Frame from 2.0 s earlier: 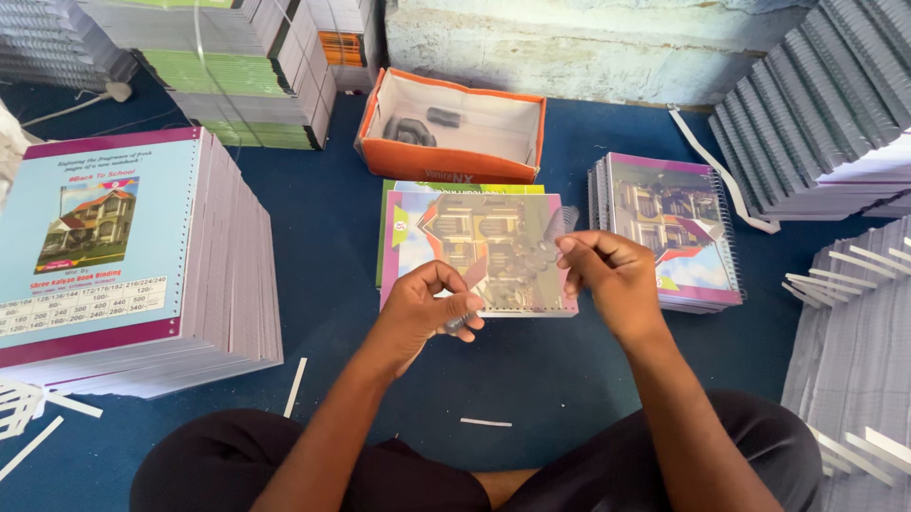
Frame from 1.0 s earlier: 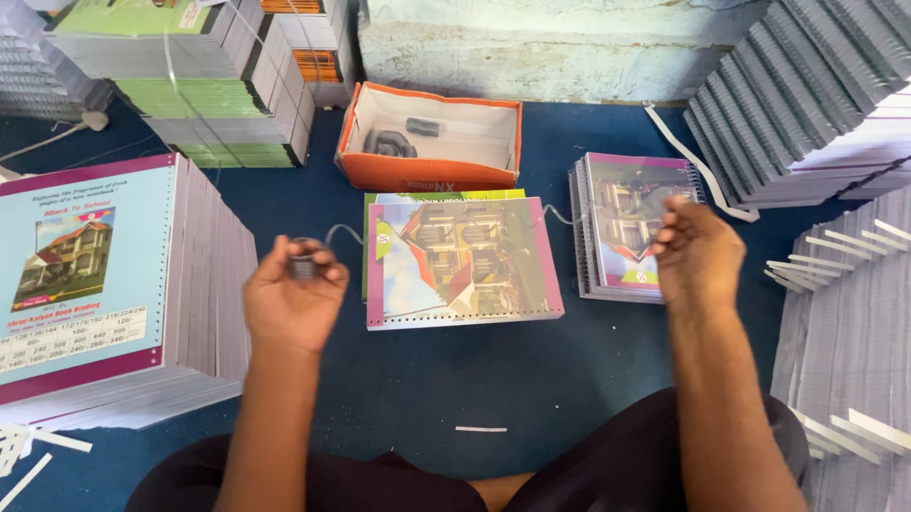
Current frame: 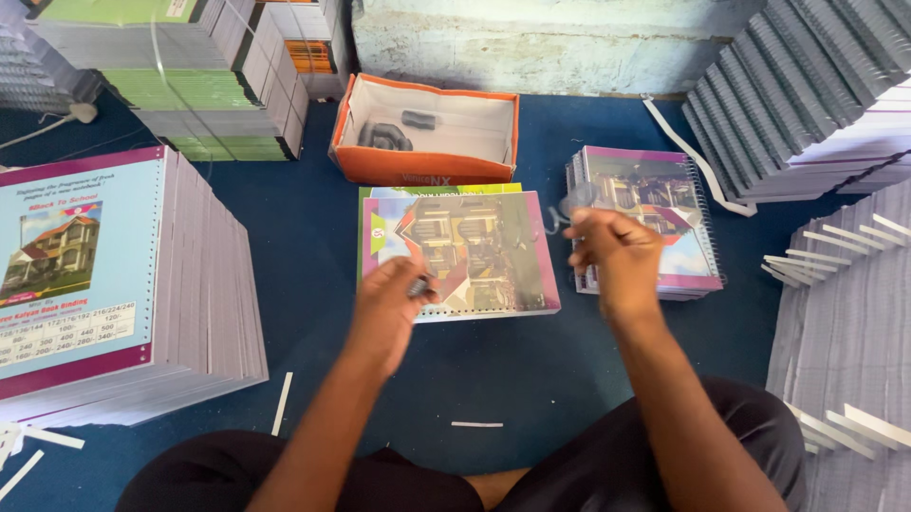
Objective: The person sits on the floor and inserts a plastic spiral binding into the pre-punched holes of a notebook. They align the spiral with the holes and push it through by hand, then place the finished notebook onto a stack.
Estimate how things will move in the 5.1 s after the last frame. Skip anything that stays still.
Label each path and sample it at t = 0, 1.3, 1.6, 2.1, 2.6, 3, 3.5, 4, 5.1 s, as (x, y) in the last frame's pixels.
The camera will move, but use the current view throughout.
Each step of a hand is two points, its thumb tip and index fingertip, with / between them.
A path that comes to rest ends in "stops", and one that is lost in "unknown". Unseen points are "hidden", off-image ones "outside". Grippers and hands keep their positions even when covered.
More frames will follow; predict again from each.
clear plastic spiral coil: (501, 242) (495, 261) (494, 260) (499, 255) (490, 255) (473, 220) (486, 218) (493, 211) (437, 311)
left hand: (415, 260)/(425, 271) (470, 292)/(482, 293) (478, 297)/(469, 286) (460, 289)/(468, 287) (418, 267)/(432, 280) (289, 234)/(298, 250) (186, 243)/(185, 250) (276, 220)/(288, 237) (434, 252)/(454, 262)
right hand: (586, 215)/(574, 219) (487, 287)/(481, 279) (484, 287)/(478, 286) (490, 283)/(488, 277) (556, 235)/(545, 242) (647, 207)/(634, 213) (801, 203)/(793, 209) (723, 195)/(713, 198) (458, 318)/(459, 307)

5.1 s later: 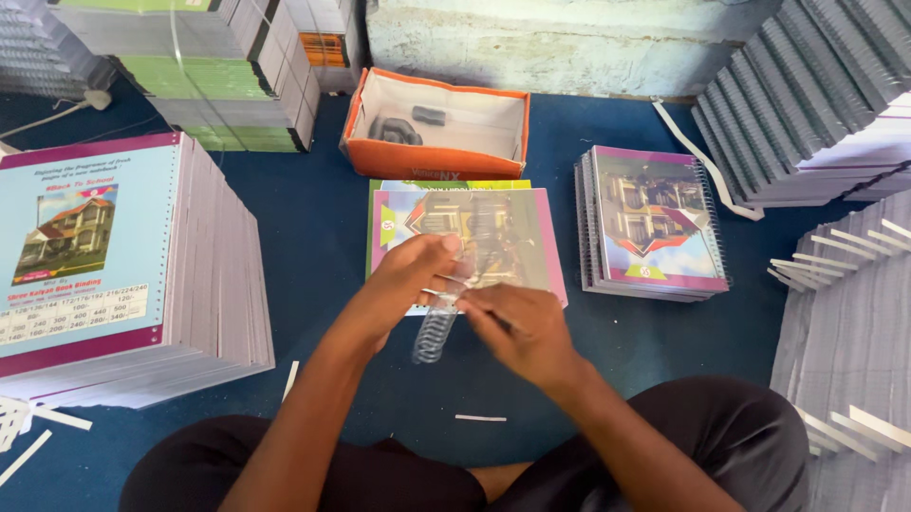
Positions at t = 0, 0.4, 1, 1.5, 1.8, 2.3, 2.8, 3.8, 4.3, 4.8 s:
clear plastic spiral coil: (446, 302) (442, 247) (380, 317) (356, 327) (321, 334) (316, 340) (320, 341) (336, 341) stops
left hand: (444, 243)/(462, 255) (444, 251)/(439, 229) (396, 338)/(389, 276) (398, 325)/(402, 310) (370, 320)/(373, 318) (356, 318)/(351, 334) (357, 312)/(353, 332) (371, 295)/(379, 316) stops
right hand: (466, 310)/(468, 299) (446, 330)/(439, 291) (423, 322)/(421, 301) (407, 338)/(413, 296) (399, 342)/(403, 328) (380, 332)/(378, 327) (379, 326)/(376, 324) (380, 319)/(376, 321) stops

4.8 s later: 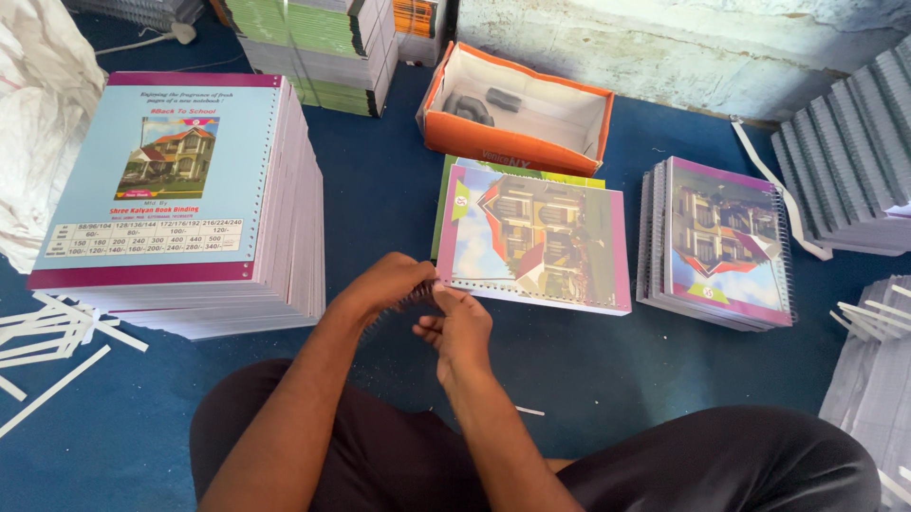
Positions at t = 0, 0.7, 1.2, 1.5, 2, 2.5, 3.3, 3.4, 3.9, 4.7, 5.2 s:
left hand: (432, 268)/(432, 293) (435, 269)/(434, 292) (426, 297)/(428, 267) (423, 271)/(425, 279) (423, 290)/(420, 271) (420, 285)/(422, 256) (429, 281)/(424, 261) (428, 277)/(423, 260) (425, 289)/(422, 260) (429, 268)/(426, 275) (419, 287)/(420, 263)

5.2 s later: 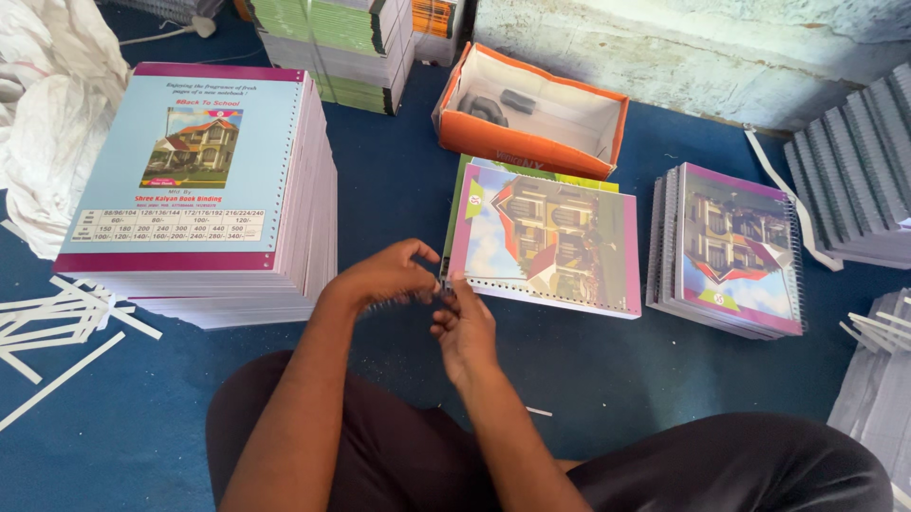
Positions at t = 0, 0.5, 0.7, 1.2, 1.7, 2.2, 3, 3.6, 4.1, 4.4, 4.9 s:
left hand: (433, 285)/(433, 262) (435, 294)/(436, 256) (435, 282)/(431, 255) (433, 280)/(429, 255) (439, 275)/(434, 270) (435, 282)/(430, 259) (438, 265)/(435, 272) (438, 270)/(432, 265) (442, 278)/(428, 258) (441, 293)/(434, 258) (445, 274)/(432, 268)

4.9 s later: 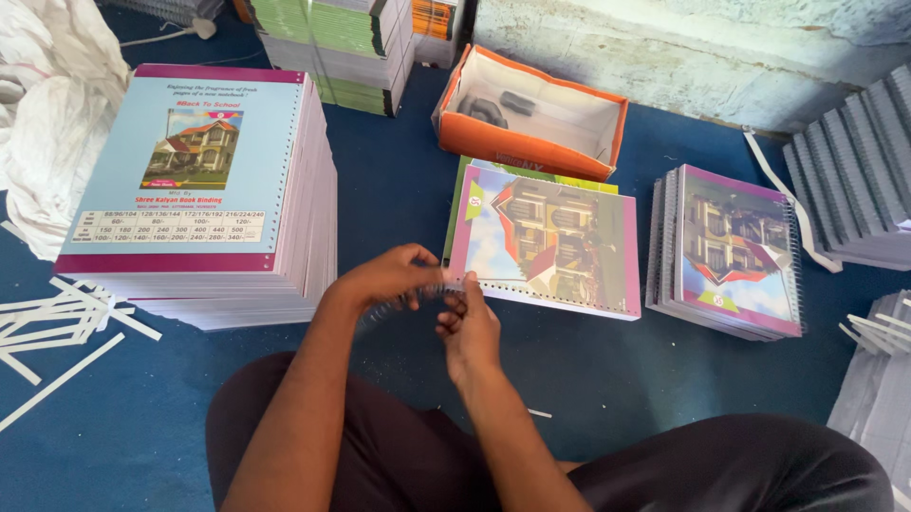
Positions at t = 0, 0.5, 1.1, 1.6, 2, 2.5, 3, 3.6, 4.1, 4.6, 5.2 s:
left hand: (447, 275)/(434, 270) (449, 273)/(435, 266) (446, 279)/(436, 267) (447, 274)/(439, 269) (443, 290)/(433, 262) (435, 299)/(432, 257) (439, 285)/(431, 261) (444, 279)/(431, 262) (444, 287)/(437, 260) (440, 304)/(440, 255) (442, 304)/(437, 258)
right hand: (475, 276)/(452, 292) (467, 283)/(472, 280) (462, 283)/(470, 281) (459, 284)/(464, 277) (470, 287)/(467, 294) (477, 297)/(479, 299) (480, 284)/(467, 289) (468, 281)/(464, 281) (468, 273)/(456, 286) (465, 278)/(459, 288) (463, 279)/(450, 289)

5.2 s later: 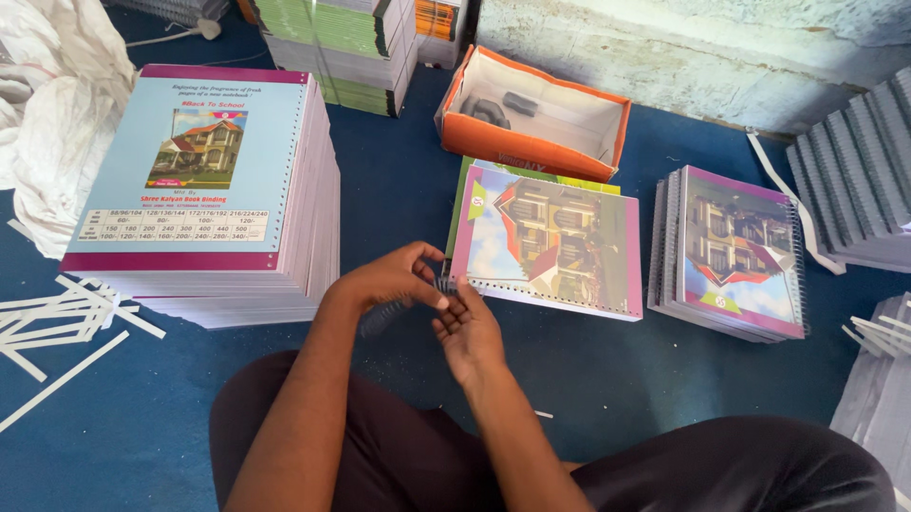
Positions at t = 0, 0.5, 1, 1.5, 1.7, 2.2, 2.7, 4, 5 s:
left hand: (444, 303)/(439, 258) (440, 273)/(432, 262) (441, 302)/(436, 257) (440, 270)/(441, 265) (442, 285)/(435, 259) (444, 276)/(434, 268) (443, 269)/(441, 265) (443, 280)/(438, 259) (446, 298)/(435, 249)
right hand: (465, 279)/(452, 289) (477, 298)/(478, 303) (484, 287)/(480, 290) (489, 273)/(471, 292) (492, 277)/(468, 293) (490, 281)/(474, 284) (482, 277)/(475, 277) (475, 276)/(456, 284) (493, 289)/(490, 292)

